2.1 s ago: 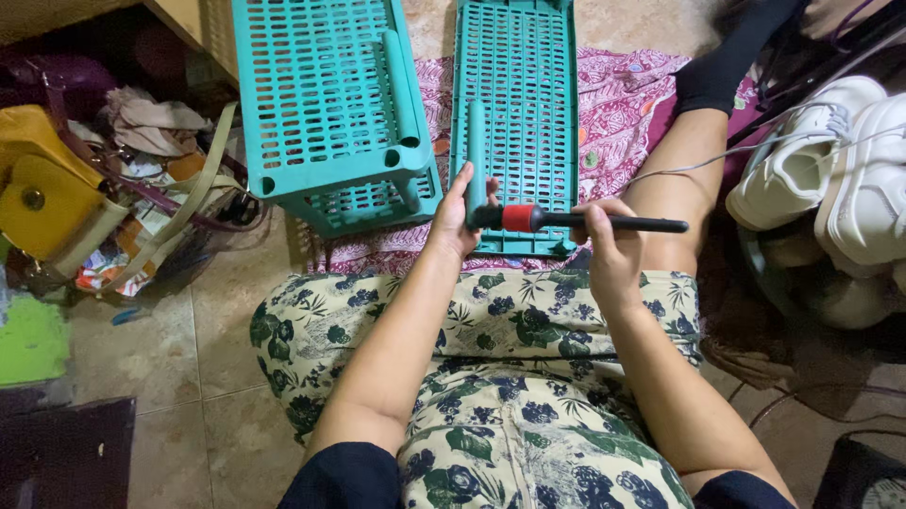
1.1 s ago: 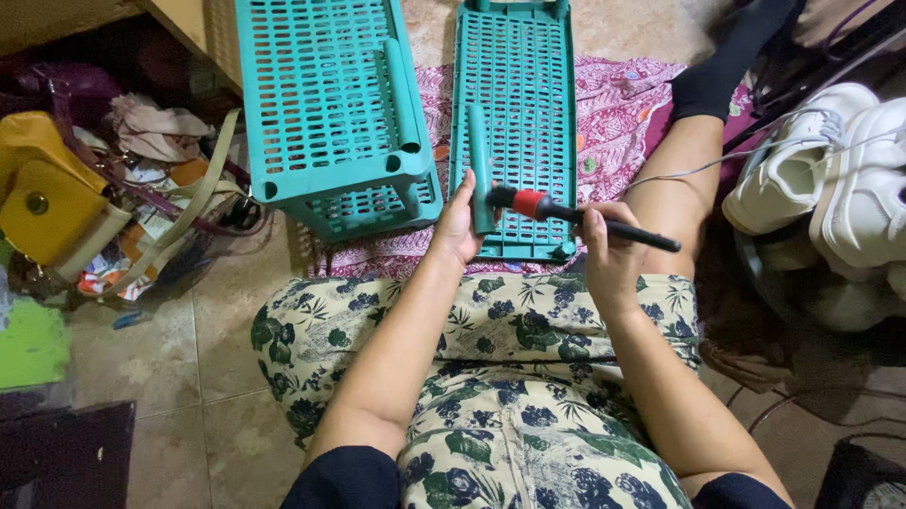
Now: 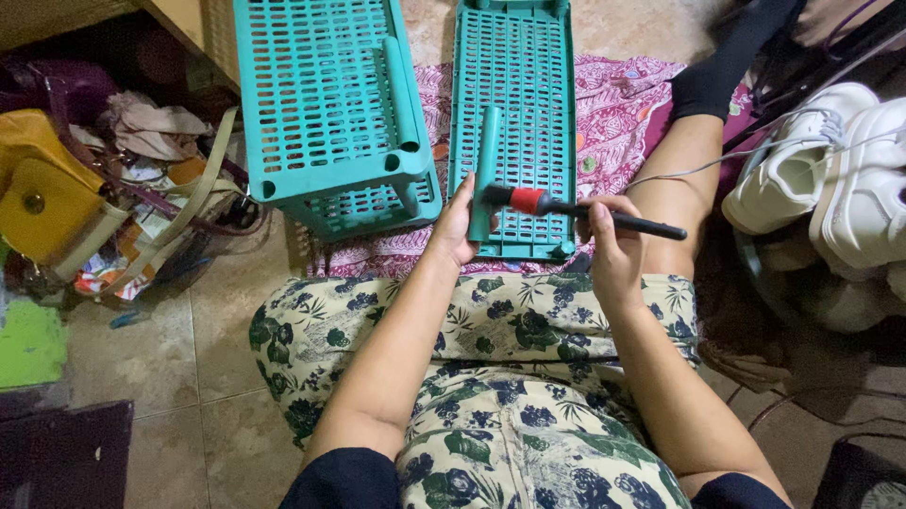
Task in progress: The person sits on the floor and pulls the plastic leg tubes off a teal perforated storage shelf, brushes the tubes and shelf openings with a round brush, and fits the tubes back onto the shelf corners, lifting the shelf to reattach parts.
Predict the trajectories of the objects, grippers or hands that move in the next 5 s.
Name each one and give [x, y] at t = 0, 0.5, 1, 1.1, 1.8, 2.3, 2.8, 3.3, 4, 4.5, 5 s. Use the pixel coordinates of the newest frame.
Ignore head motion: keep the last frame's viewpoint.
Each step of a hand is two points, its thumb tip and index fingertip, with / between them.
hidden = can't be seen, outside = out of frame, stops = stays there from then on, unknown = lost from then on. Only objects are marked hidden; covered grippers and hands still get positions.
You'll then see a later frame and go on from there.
black round brush with red collar: [578, 211] [576, 222] [577, 206] [578, 220] [573, 219] [580, 197] [576, 207] [572, 204] [567, 211] [608, 172] [596, 196]
teal plastic leg tube: [486, 173] [475, 171] [487, 176] [485, 174] [485, 177] [496, 180] [490, 181] [493, 184] [495, 181] [499, 195] [480, 197]
left hand: [467, 172]/[489, 182] [461, 169]/[489, 167] [468, 171]/[494, 178] [471, 174]/[495, 173] [462, 175]/[488, 178] [472, 175]/[496, 182] [467, 174]/[492, 176] [460, 174]/[494, 174] [477, 178]/[500, 184] [472, 182]/[501, 190] [476, 206]/[480, 195]
right hand: [599, 207]/[586, 207] [596, 206]/[581, 210] [602, 207]/[585, 206] [602, 206]/[584, 210] [605, 201]/[588, 204] [613, 197]/[598, 196] [607, 199]/[592, 200] [607, 197]/[592, 198] [605, 198]/[590, 200] [627, 183]/[618, 174] [594, 210]/[589, 200]

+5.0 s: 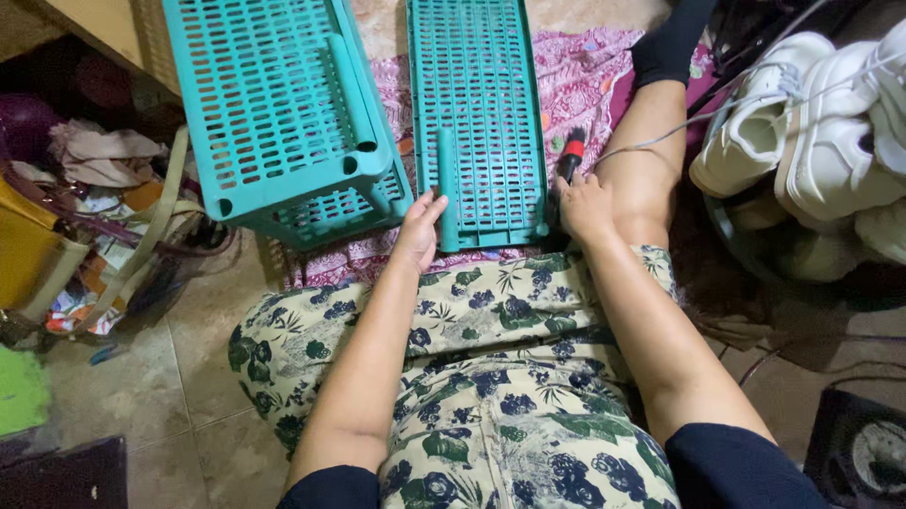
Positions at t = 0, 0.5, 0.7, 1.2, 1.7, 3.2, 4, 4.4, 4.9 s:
black round brush with red collar: [565, 175] [559, 190] [559, 190] [559, 190] [559, 190] [559, 190] [560, 173] [554, 128] [518, 158]
teal plastic leg tube: [447, 189] [442, 193] [448, 205] [439, 221] [439, 225] [443, 233] stops
teal plastic leg tube: [351, 92] [351, 92] [351, 92] [351, 92] [351, 92] [377, 51] [478, 127] [450, 116] [431, 117]
left hand: [445, 199]/[449, 187] [450, 217]/[437, 189] [452, 226]/[444, 202] [447, 241]/[439, 217] [450, 233]/[446, 224] [373, 90]/[384, 98] [465, 150]/[479, 152] [436, 133]/[454, 135] [385, 133]/[421, 129]
right hand: [565, 190]/[560, 180] [444, 218]/[449, 192] [446, 221]/[450, 201] [442, 236]/[449, 216] [431, 227]/[432, 206] [418, 154]/[379, 127] [551, 185]/[552, 173] [568, 156]/[572, 149] [570, 154]/[545, 146]

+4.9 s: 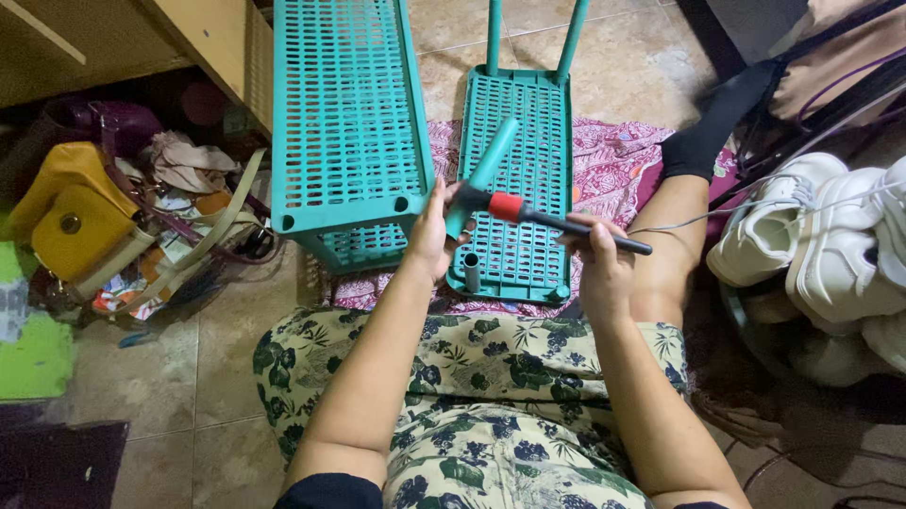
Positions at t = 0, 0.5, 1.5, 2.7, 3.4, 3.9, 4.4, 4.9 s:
black round brush with red collar: [552, 221] [566, 203] [545, 236] [544, 236] [542, 235] [544, 234] [568, 201] [564, 209]
teal plastic leg tube: [480, 175] [481, 187] [485, 183] [488, 181] [483, 182] [488, 184] [488, 194] [486, 187]
left hand: [438, 182]/[468, 184] [443, 195]/[469, 190] [456, 201]/[474, 204] [459, 204]/[476, 213] [457, 205]/[474, 207] [459, 205]/[474, 206] stops

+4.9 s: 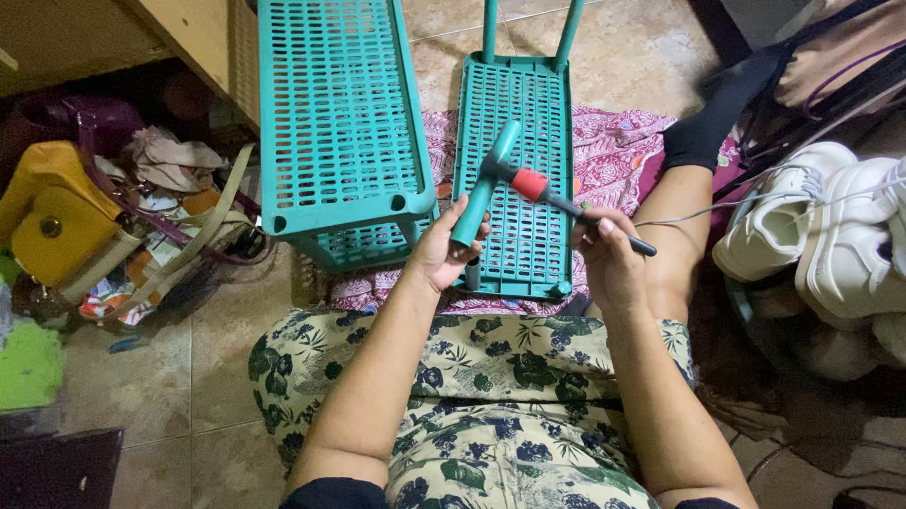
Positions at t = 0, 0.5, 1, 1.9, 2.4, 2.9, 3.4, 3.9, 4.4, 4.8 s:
black round brush with red collar: [569, 206] [553, 237] [556, 234] [571, 217] [605, 194] [640, 210] [661, 211] [671, 224] [680, 193] [575, 230]
teal plastic leg tube: [486, 184] [488, 181] [491, 184] [495, 187] [492, 190] [486, 200] [494, 209] [493, 207] [490, 187] [487, 191]
left hand: [460, 196]/[477, 202] [459, 201]/[478, 203] [462, 204]/[478, 201] [463, 202]/[481, 206] [476, 215]/[480, 208] [477, 227]/[466, 198] [471, 232]/[469, 206] [469, 229]/[466, 204] [482, 221]/[472, 192] [468, 201]/[484, 204]
right hand: [608, 227]/[592, 218] [598, 229]/[582, 228] [599, 229]/[586, 228] [614, 222]/[596, 221] [645, 213]/[626, 199] [693, 212]/[668, 208] [729, 207]/[692, 212] [735, 221]/[700, 223] [737, 213]/[701, 196] [613, 242]/[588, 225]

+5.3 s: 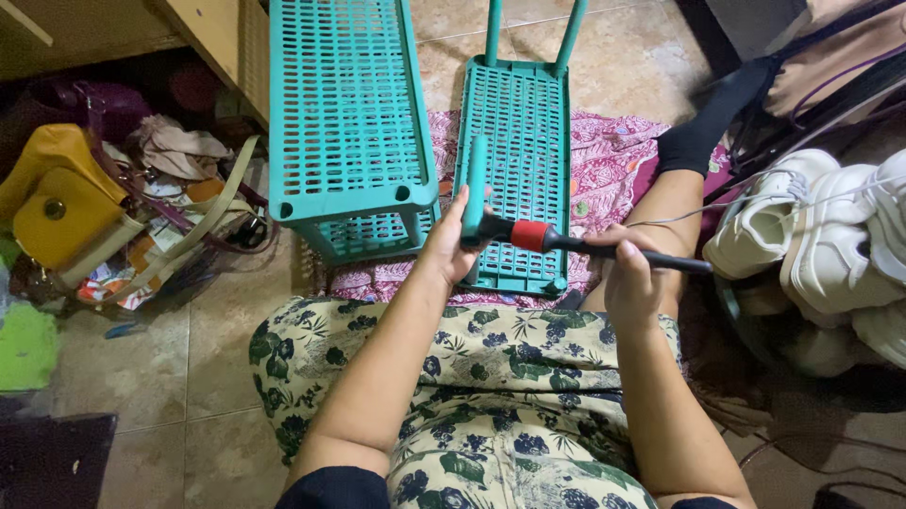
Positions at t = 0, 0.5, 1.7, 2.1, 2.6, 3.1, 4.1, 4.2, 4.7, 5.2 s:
black round brush with red collar: [583, 247] [543, 265] [586, 230] [588, 220] [588, 230] [598, 214] [596, 212] [624, 205] [589, 256] [601, 230]
teal plastic leg tube: [474, 188] [459, 195] [486, 175] [493, 182] [495, 183] [491, 186] [495, 195] [490, 196] [517, 203] [581, 246]
left hand: [461, 189]/[483, 191] [448, 189]/[465, 194] [466, 181]/[490, 186] [469, 187]/[486, 190] [468, 186]/[490, 197] [470, 191]/[489, 198] [474, 194]/[493, 197] [471, 195]/[491, 197] [510, 217]/[516, 207] [564, 275]/[563, 249]
right hand: [625, 246]/[595, 240] [551, 274]/[539, 263] [620, 222]/[598, 222] [620, 218]/[599, 216] [632, 219]/[606, 218] [632, 220]/[608, 215] [634, 218]/[615, 213] [638, 212]/[627, 203] [586, 274]/[578, 261] [582, 232]/[584, 216]

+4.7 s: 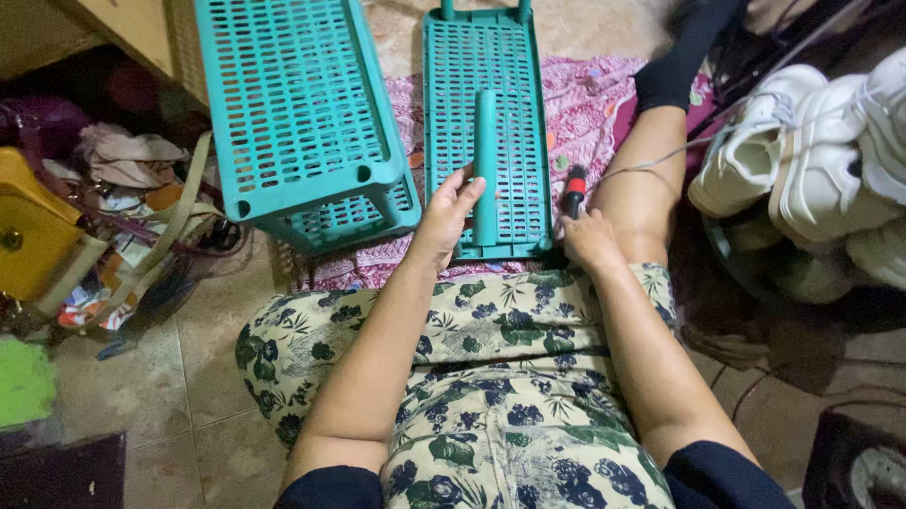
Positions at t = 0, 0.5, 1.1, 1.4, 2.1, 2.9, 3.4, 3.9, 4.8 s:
black round brush with red collar: [571, 212] [572, 185] stops
teal plastic leg tube: [486, 167] [560, 203] [553, 210] [564, 208] [563, 217] [560, 226] stops
left hand: [480, 183]/[487, 171] [547, 236]/[543, 208] [554, 234]/[548, 215] [556, 235]/[556, 211] [559, 237]/[553, 224] [551, 242]/[558, 223] [557, 240]/[553, 220] [576, 218]/[587, 214] [527, 250]/[523, 218]
right hand: [571, 231]/[562, 218] [558, 189]/[558, 171] [545, 205]/[557, 193] [553, 203]/[565, 194] [552, 212]/[566, 205] [555, 230]/[571, 215] [552, 227]/[558, 215] [547, 221]/[557, 215] [545, 217]/[552, 219]

